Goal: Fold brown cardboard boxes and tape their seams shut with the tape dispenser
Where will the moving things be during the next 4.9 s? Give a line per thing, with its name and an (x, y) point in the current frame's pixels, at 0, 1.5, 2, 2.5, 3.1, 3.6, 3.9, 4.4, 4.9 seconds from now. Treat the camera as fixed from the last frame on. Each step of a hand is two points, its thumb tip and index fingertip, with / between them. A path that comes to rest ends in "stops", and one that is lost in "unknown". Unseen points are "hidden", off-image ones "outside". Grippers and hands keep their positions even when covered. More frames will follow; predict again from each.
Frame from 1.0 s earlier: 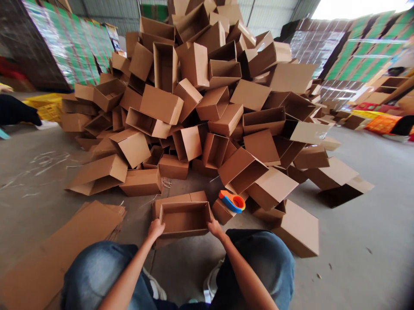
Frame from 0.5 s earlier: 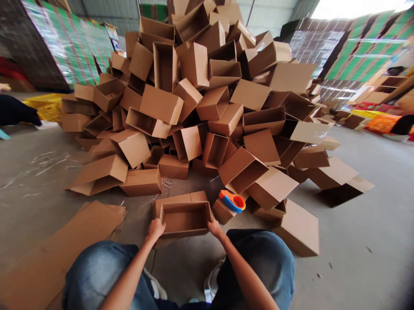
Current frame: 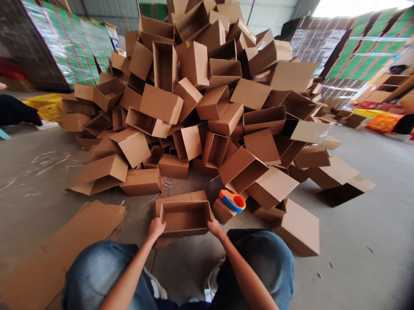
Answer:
brown cardboard box: (186, 218) (186, 213) hidden hidden (299, 179) stops
brown cardboard box: (180, 197) (180, 197) (180, 197) (180, 197) (180, 197) (180, 197) (180, 197) (185, 210) (186, 210)
left hand: (164, 222)/(161, 222) (157, 223)/(157, 227) (165, 248)/(165, 230) (163, 247)/(165, 231) (168, 244)/(165, 222) (167, 246)/(168, 227) (166, 246)/(168, 229) stops
right hand: (207, 221)/(204, 216) (207, 222)/(206, 227) unknown

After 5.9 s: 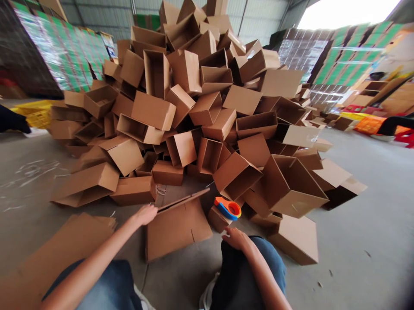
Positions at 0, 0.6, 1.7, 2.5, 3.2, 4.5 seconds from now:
brown cardboard box: (181, 202) (174, 223) (183, 236) (178, 243) (178, 236) (171, 229)
left hand: (153, 212)/(154, 215) (171, 234)/(168, 244) unknown
right hand: (224, 236)/(221, 230) (213, 237)/(209, 230) (180, 233)/(178, 228) (176, 245)/(172, 243) (181, 233)/(182, 228) (186, 231)/(189, 239)

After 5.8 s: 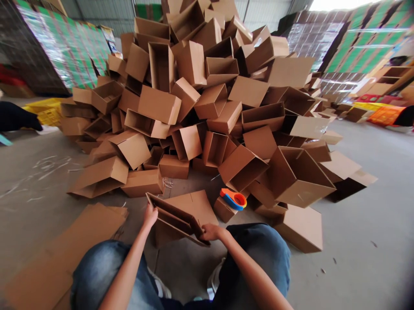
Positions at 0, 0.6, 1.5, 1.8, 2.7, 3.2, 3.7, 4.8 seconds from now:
brown cardboard box: (177, 220) (185, 216) (185, 218) (185, 218) (184, 217) stops
left hand: (155, 208)/(154, 201) (158, 220)/(162, 211) (164, 212)/(158, 219) (162, 217)/(159, 219) (159, 223)/(161, 223) unknown

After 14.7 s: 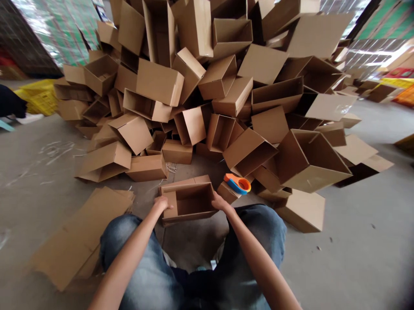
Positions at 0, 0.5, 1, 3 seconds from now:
left hand: (173, 207)/(165, 203) (173, 209)/(166, 204) (173, 207)/(166, 203) (164, 201)/(170, 191)
right hand: (212, 202)/(209, 192) (202, 204)/(210, 191) (194, 201)/(201, 191) (222, 184)/(215, 189)

